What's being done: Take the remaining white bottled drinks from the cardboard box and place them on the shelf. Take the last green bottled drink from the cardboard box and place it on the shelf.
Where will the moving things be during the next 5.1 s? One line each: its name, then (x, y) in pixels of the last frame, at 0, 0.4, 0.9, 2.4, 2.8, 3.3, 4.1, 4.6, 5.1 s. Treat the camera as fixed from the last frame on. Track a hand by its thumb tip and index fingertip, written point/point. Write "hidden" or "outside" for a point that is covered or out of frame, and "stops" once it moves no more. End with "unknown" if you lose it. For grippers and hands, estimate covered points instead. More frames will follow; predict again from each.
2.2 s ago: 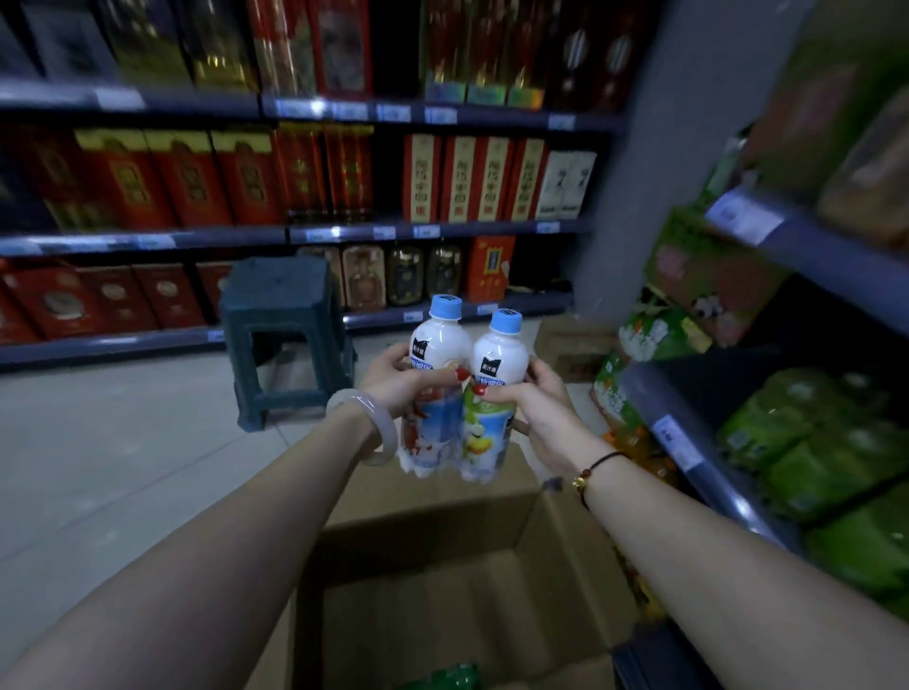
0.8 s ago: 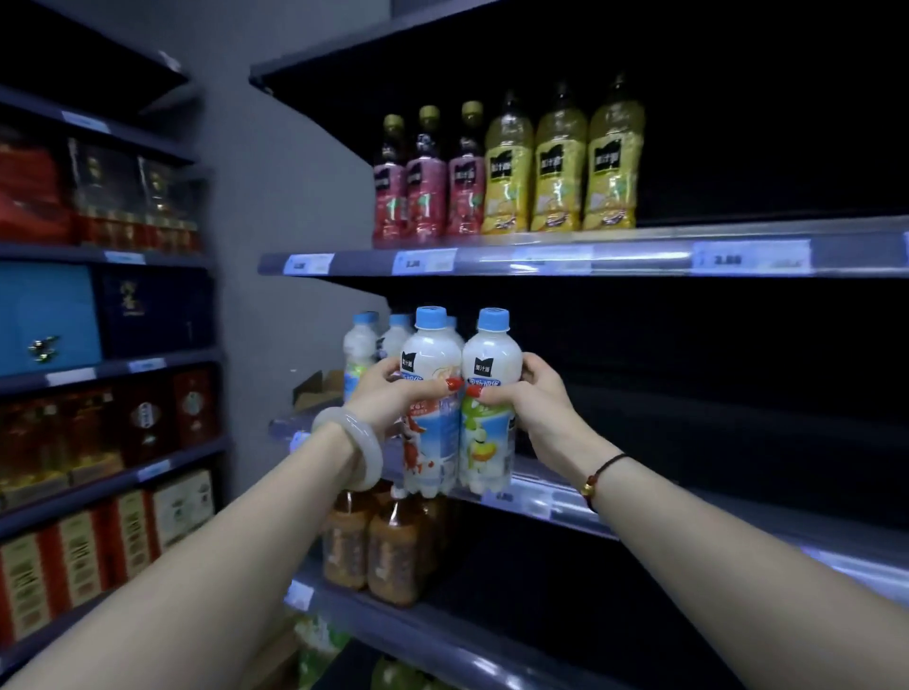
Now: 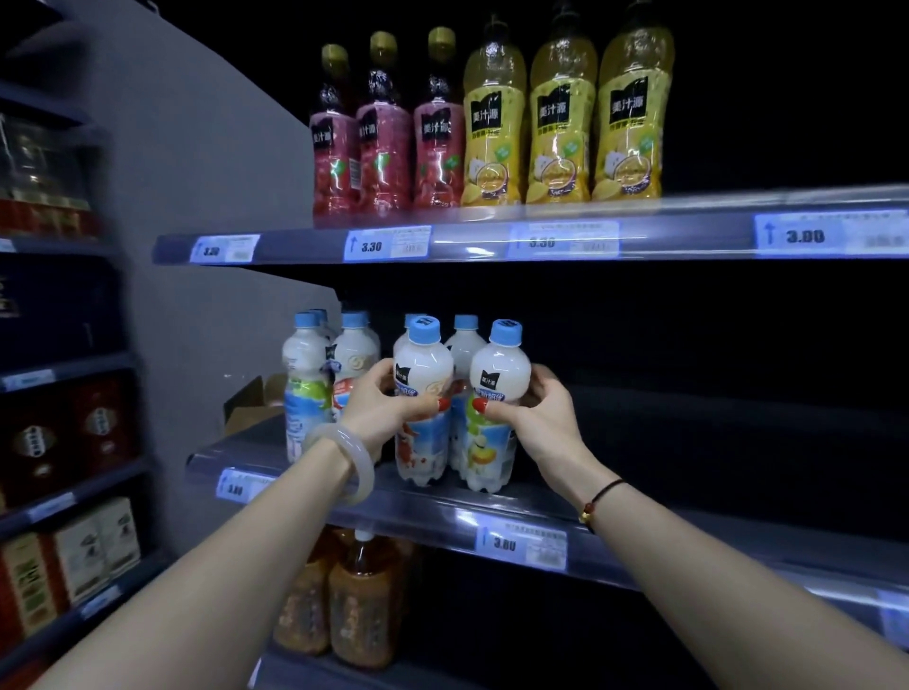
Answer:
white blue-capped bottle with green and blue label: (496, 407) (466, 406) (465, 407) hidden hidden hidden hidden hidden hidden
left hand: (439, 409)/(424, 375) (438, 393)/(419, 375) (431, 393)/(418, 388) outside outside outside outside outside outside
right hand: (480, 406)/(505, 368) (457, 395)/(477, 383) (458, 394)/(476, 388) outside outside outside outside outside outside

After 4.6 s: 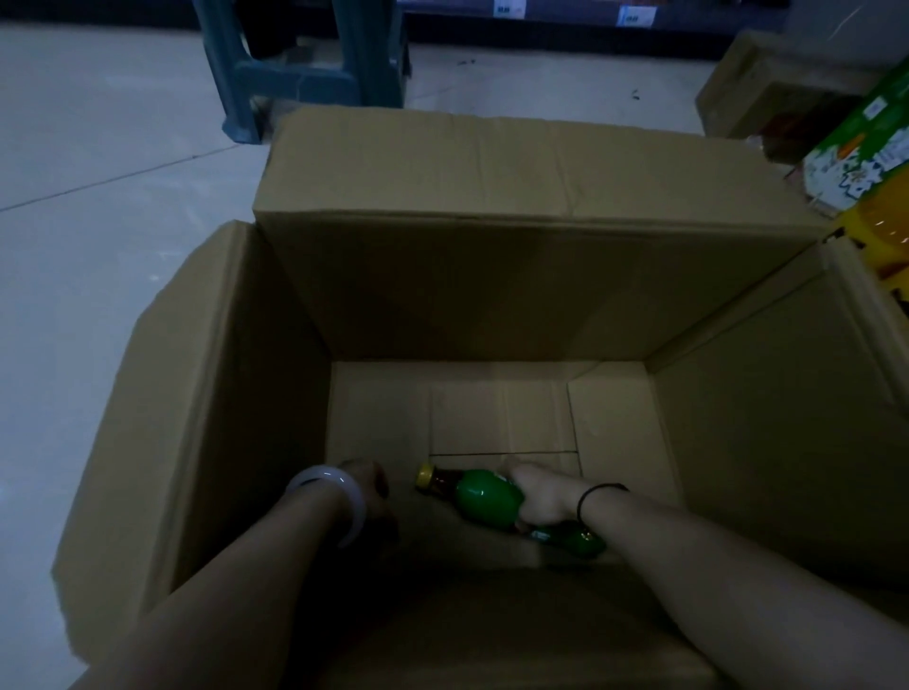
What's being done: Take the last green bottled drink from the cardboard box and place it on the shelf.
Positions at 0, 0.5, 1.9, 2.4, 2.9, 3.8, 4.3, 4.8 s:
green soda bottle with yellow cap: (508, 506) (555, 376) hidden hidden hidden hidden hidden hidden
left hand: (403, 537)/(387, 515) (439, 410)/(425, 383) unknown
right hand: (517, 521)/(500, 474) (537, 411)/(552, 355) unknown

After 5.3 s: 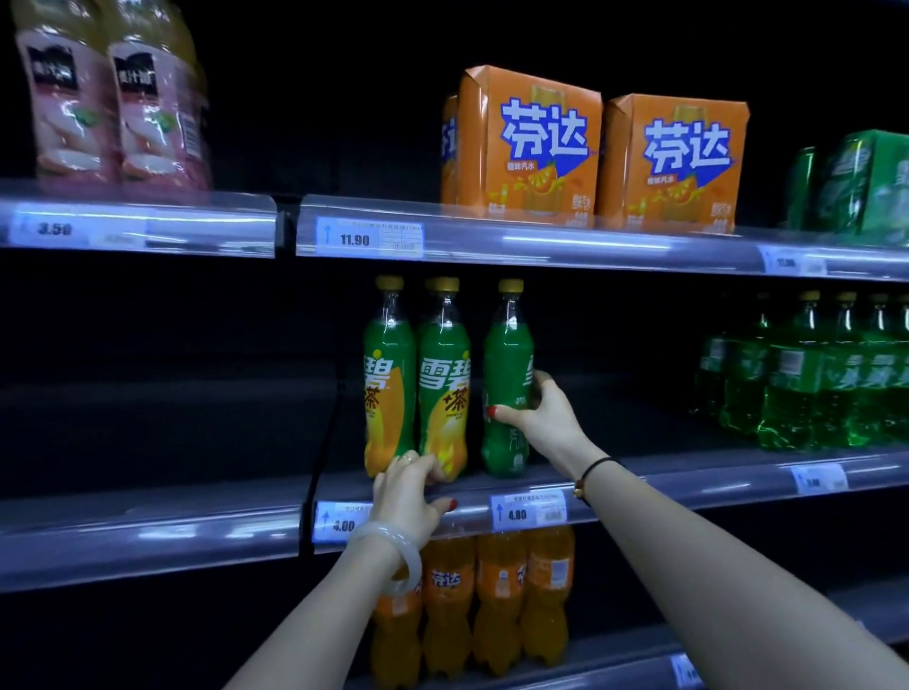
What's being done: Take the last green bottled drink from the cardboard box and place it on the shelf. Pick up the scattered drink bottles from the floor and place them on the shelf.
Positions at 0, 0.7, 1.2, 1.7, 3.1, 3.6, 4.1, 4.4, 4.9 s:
left hand: (454, 494)/(448, 480) (457, 501)/(449, 482) (468, 499)/(458, 474) outside/(673, 671) unknown
right hand: (492, 407)/(517, 373) (490, 412)/(522, 386) (578, 490)/(585, 479) outside unknown

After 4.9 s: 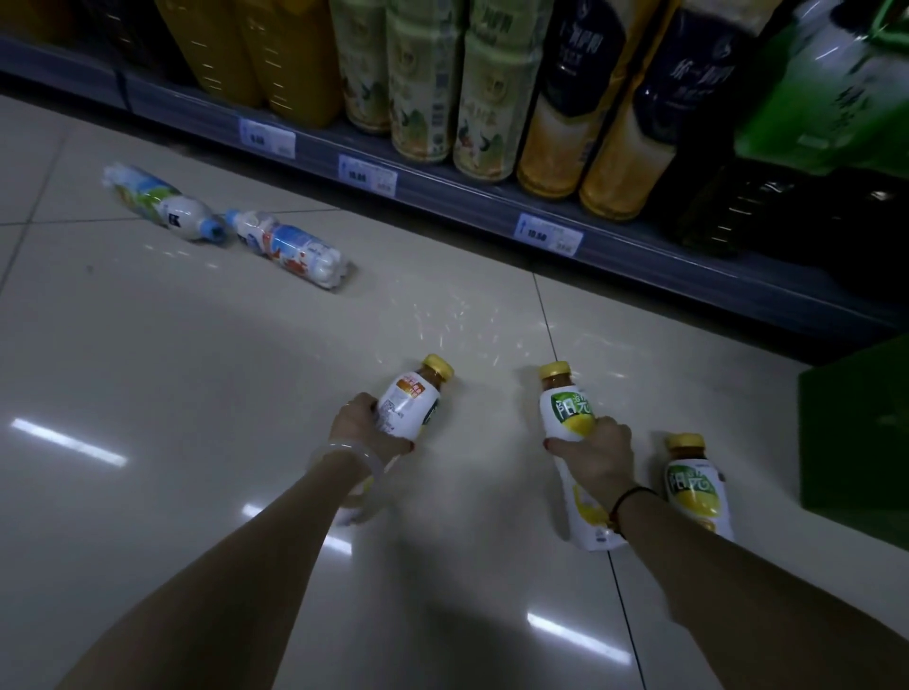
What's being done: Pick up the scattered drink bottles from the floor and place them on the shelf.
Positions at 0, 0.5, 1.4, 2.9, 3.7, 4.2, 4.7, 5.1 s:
white lemon tea bottle with yellow cap: (393, 431) (420, 311) hidden hidden hidden hidden hidden hidden
white lemon tea bottle with yellow cap: (579, 457) (604, 285) hidden hidden hidden hidden hidden hidden
left hand: (413, 444)/(386, 419) (463, 340)/(407, 288) unknown
right hand: (536, 443)/(576, 438) (560, 308)/(604, 260) unknown

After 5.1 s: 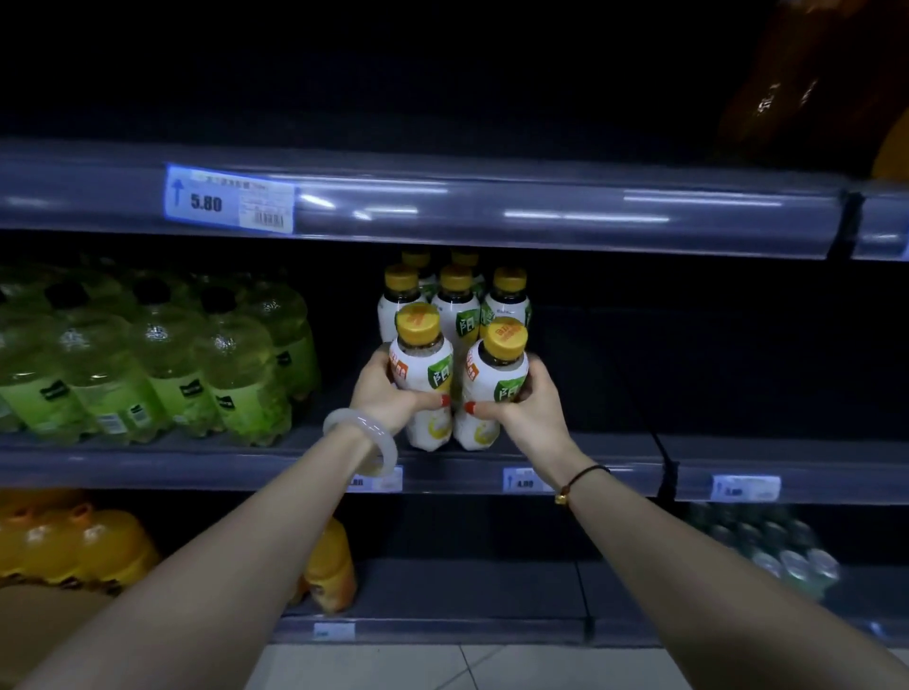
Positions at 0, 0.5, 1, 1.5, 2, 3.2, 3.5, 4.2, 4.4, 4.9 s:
left hand: (445, 402)/(418, 352) (446, 385)/(420, 349) (450, 452)/(434, 444) (708, 505)/(696, 458) unknown
right hand: (468, 408)/(497, 355) (460, 389)/(481, 363) (521, 452)/(537, 443) (859, 568)/(908, 559) unknown

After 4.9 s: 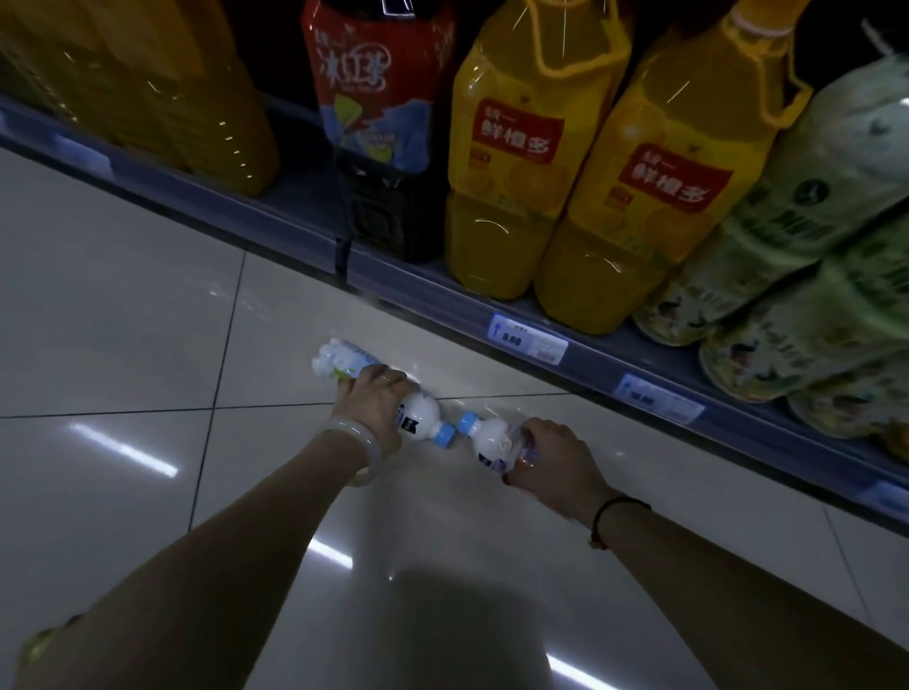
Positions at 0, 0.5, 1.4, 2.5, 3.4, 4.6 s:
white blue-capped bottle with green and blue label: (382, 393) (376, 411) hidden hidden hidden hidden

